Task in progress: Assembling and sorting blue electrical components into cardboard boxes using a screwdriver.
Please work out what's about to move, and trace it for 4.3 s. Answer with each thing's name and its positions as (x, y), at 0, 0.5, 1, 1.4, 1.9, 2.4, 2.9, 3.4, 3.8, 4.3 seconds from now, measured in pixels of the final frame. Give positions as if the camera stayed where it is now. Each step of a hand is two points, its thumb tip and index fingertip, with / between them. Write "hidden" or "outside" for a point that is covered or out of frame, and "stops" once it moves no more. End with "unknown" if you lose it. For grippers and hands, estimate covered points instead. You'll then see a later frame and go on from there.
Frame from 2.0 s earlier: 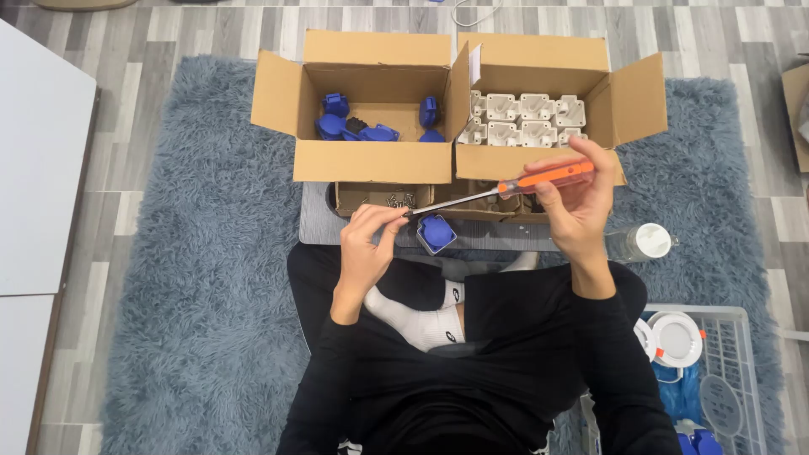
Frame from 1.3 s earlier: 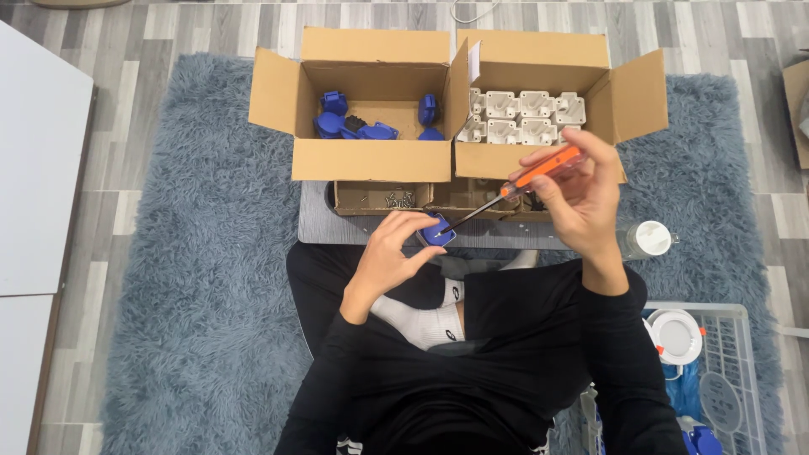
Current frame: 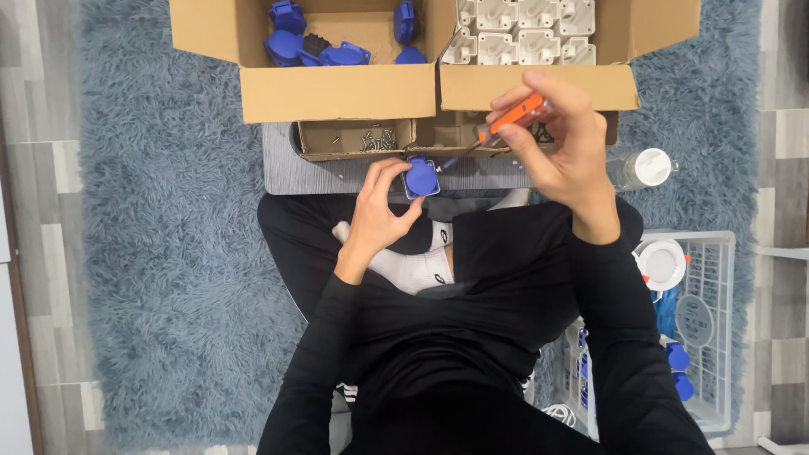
orange-handled screwdriver: (499, 125) (483, 148) (475, 156) (479, 158) (473, 159) (478, 163) (478, 166) (470, 170) stops
small metal screw: (439, 169) (436, 189) (434, 192) (436, 192) (437, 194) hidden hidden hidden hidden hidden
right hand: (500, 129)/(528, 77) (481, 153)/(496, 103) (470, 160)/(481, 110) (461, 154)/(473, 108) (470, 167)/(470, 117) (487, 166)/(461, 104) (452, 160)/(458, 119) (474, 182)/(453, 139) (447, 161)/(456, 116) (473, 177)/(453, 128)

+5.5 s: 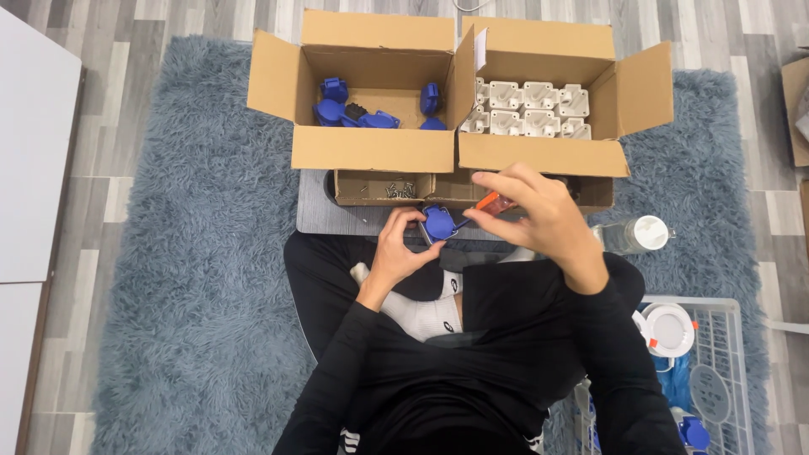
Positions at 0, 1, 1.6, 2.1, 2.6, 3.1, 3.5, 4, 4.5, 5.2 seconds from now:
orange-handled screwdriver: (485, 203) (489, 204) (487, 204) (484, 203) (484, 205) (487, 205) (489, 202) (488, 211) (489, 206) (496, 183)
right hand: (474, 208)/(474, 173) (464, 205)/(474, 164) (484, 219)/(475, 172) (473, 216)/(468, 169) (468, 205)/(471, 166) (494, 214)/(473, 161) (474, 205)/(476, 165) (496, 216)/(476, 176) (471, 208)/(487, 167) (500, 184)/(542, 151)

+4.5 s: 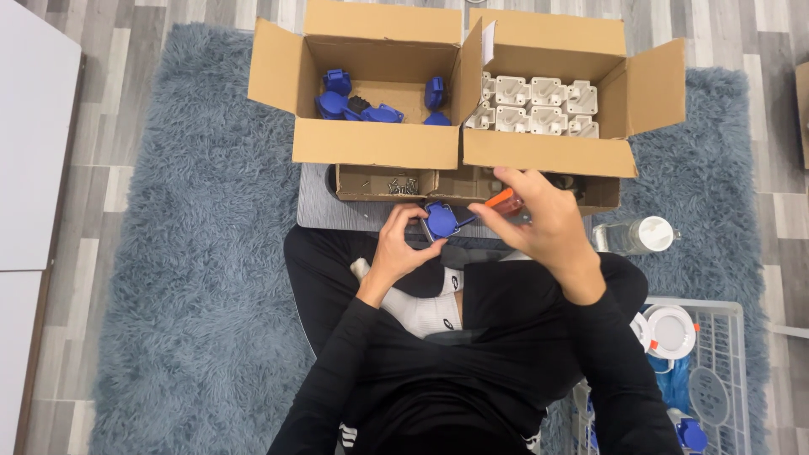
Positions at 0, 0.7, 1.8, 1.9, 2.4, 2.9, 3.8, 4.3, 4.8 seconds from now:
orange-handled screwdriver: (493, 205) (501, 181) (494, 183) (501, 187) (503, 203) (506, 204) (503, 203) (477, 217) (457, 231)
small metal screw: hidden (411, 181) (396, 171) (397, 178) (385, 207) (380, 213) (383, 215) (393, 245) hidden
left hand: (444, 241)/(425, 217) (445, 241)/(426, 217) (409, 217)/(393, 196) (393, 210)/(381, 189) (389, 212)/(388, 197) (382, 217)/(384, 207) (379, 217)/(381, 211) (439, 240)/(424, 208) (451, 242)/(459, 214)
right hand: (474, 206)/(492, 164) (505, 182)/(550, 148) (512, 184)/(541, 172) (527, 188)/(560, 176) (530, 200)/(563, 186) (540, 203)/(572, 189) (530, 205)/(566, 185) (485, 216)/(523, 175) (446, 241)/(465, 197)

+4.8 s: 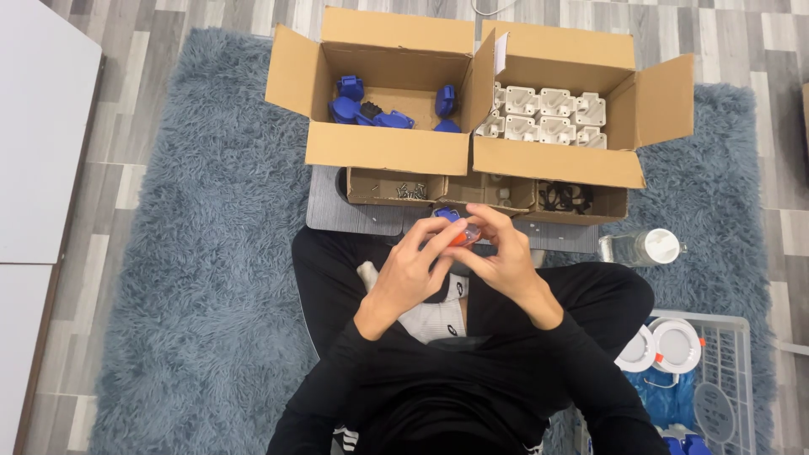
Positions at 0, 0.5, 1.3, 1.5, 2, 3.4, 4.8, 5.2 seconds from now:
orange-handled screwdriver: (463, 236) (418, 219) (421, 200) (419, 199) (434, 204) (442, 204) stops
left hand: (456, 247)/(466, 220) (430, 228)/(416, 195) (430, 208)/(403, 172) (429, 207)/(408, 172) (453, 211)/(442, 181) (436, 206)/(452, 179) (456, 216)/(454, 179) (436, 205)/(453, 175)
right hand: (451, 247)/(472, 204) (447, 237)/(457, 210) (441, 242)/(452, 225) stops

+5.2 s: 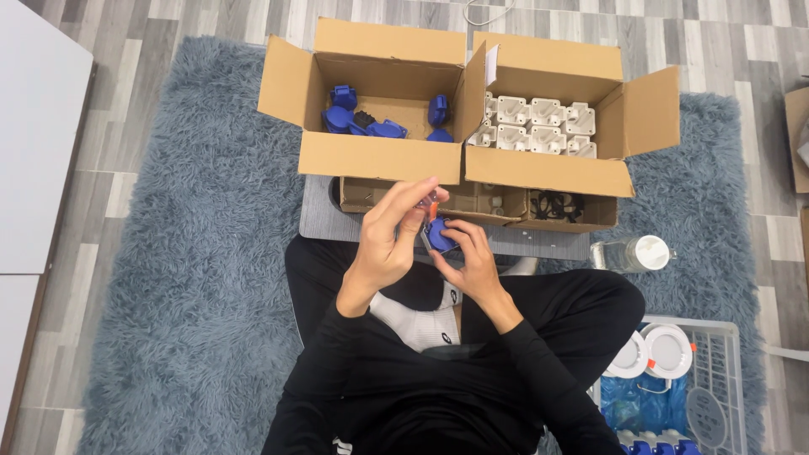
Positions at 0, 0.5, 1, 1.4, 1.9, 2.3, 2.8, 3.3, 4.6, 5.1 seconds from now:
left hand: (427, 208)/(443, 179) (431, 211)/(445, 183) (427, 212)/(441, 185) (432, 215)/(442, 190) (437, 219)/(447, 192) (446, 222)/(443, 192) (446, 228)/(443, 193) (448, 229)/(445, 195) (443, 218)/(450, 186) (446, 218)/(447, 184)

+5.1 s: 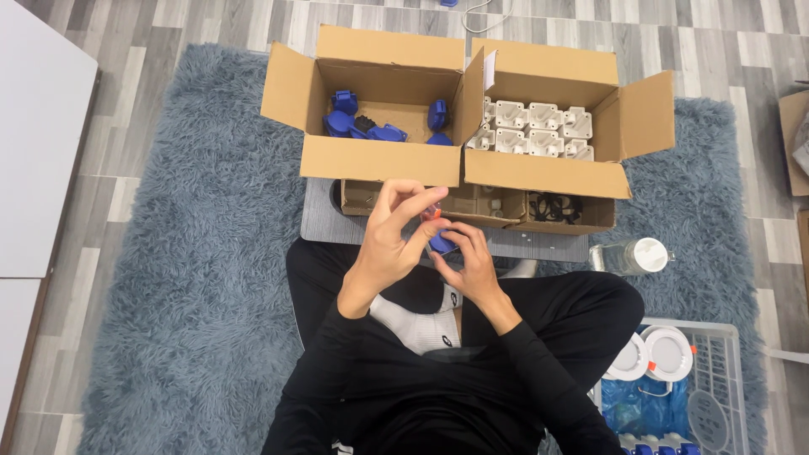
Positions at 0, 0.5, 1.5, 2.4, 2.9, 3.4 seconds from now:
orange-handled screwdriver: (434, 214) (442, 215) (347, 190) (338, 193) (314, 224) (337, 263)
blue-capped socket with white base: (441, 239) (443, 239) (437, 231) (436, 232) (437, 240) (432, 252)
small metal screw: hidden hidden hidden (384, 181) (387, 207) (442, 260)
left hand: (447, 220)/(448, 187) (449, 226)/(461, 190) (356, 191)/(315, 170) (345, 198)/(300, 186) (317, 224)/(246, 219) (328, 263)/(242, 243)
right hand: (432, 253)/(443, 234) (432, 252)/(443, 235) (429, 246)/(440, 230) (428, 247)/(440, 231) (428, 255)/(437, 237) (449, 260)/(438, 237)

